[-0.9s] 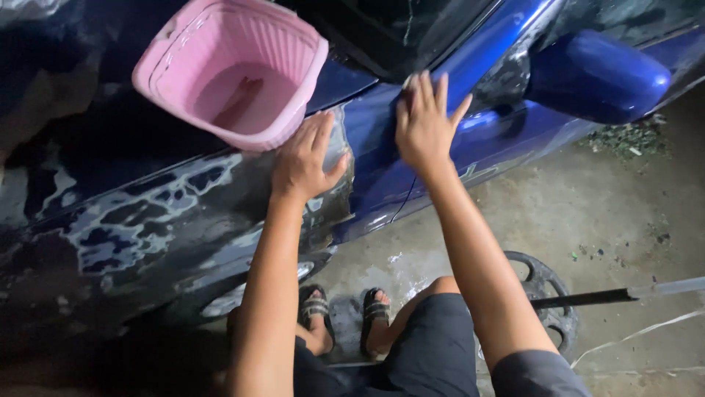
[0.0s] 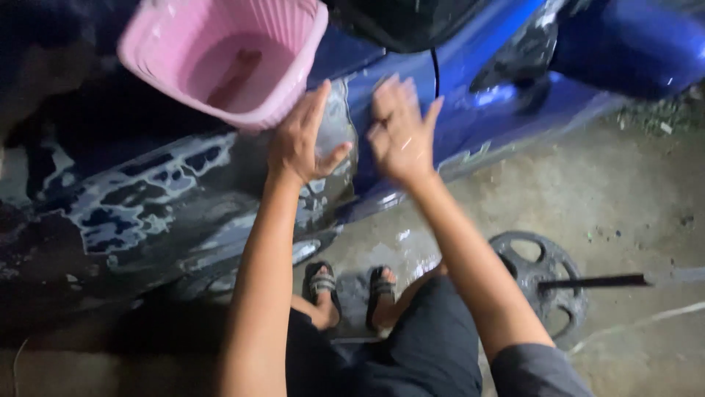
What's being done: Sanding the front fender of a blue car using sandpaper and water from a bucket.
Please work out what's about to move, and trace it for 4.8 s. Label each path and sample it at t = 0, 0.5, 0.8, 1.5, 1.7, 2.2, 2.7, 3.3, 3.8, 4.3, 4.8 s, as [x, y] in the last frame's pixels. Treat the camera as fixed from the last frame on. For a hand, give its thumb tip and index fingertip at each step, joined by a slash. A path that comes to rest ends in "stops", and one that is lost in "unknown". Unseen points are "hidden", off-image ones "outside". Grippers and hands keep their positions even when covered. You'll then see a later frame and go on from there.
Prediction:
folded reddish sandpaper: [386, 101] [426, 83] [363, 138] [367, 148] [426, 107] [365, 140] [416, 101] [408, 103] [359, 131] [405, 101] [410, 124]
left hand: [350, 141]/[326, 83] [349, 146]/[331, 88] [349, 148]/[334, 92] [348, 146]/[335, 92] [348, 146]/[334, 93] [344, 142]/[330, 87] [345, 147]/[330, 89] [344, 139]/[329, 85] [344, 137]/[331, 85] [349, 137]/[335, 86] [358, 147]/[353, 105]
right hand: [373, 127]/[381, 88] [396, 119]/[413, 82] [360, 160]/[367, 122] [361, 163]/[376, 126] [394, 131]/[421, 99] [359, 140]/[381, 115] [393, 117]/[417, 94] [393, 129]/[409, 92] [359, 141]/[368, 112] [395, 124]/[406, 91] [408, 146]/[413, 119]

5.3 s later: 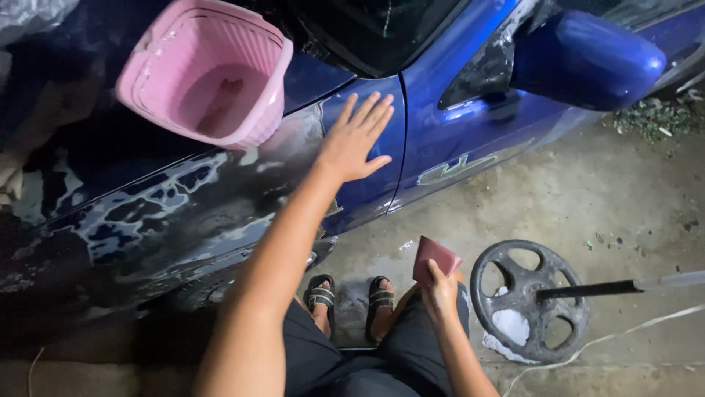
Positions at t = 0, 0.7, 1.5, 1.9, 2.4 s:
left hand: [389, 159]/[391, 109] [354, 187]/[355, 140] [345, 175]/[341, 130] [355, 166]/[352, 124] [362, 158]/[359, 117]

